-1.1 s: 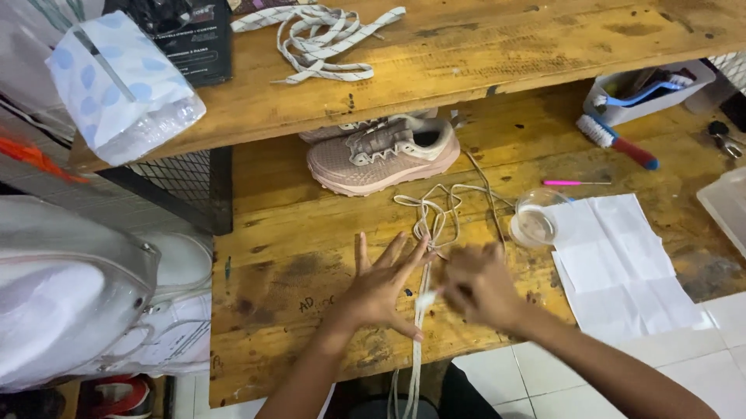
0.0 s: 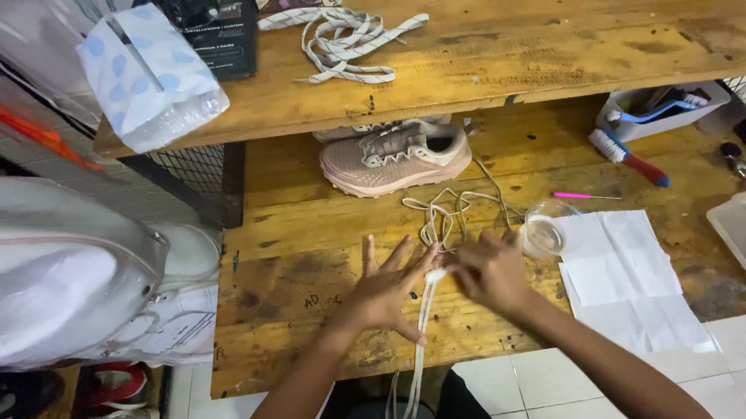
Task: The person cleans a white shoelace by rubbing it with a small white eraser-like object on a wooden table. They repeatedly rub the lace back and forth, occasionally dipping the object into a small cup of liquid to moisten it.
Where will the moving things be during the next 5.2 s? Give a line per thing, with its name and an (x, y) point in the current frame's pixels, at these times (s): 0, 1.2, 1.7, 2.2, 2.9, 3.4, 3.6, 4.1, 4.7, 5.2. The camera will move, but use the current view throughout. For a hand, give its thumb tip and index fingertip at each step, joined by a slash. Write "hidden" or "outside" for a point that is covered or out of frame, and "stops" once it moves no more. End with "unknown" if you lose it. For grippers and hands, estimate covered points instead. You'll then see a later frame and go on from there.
small white-headed toothbrush: (442, 274) (431, 299) (432, 314) (445, 276) (433, 305) (440, 280) (429, 324) (442, 274) (442, 272) (428, 328)
right hand: (447, 265)/(450, 268) (461, 285)/(449, 295) (455, 304)/(449, 310) (458, 269)/(455, 267) (454, 299)/(445, 299) (454, 276)/(450, 274) (436, 315)/(441, 317) (450, 269)/(453, 269) (452, 268)/(454, 268) (440, 320)/(440, 319)

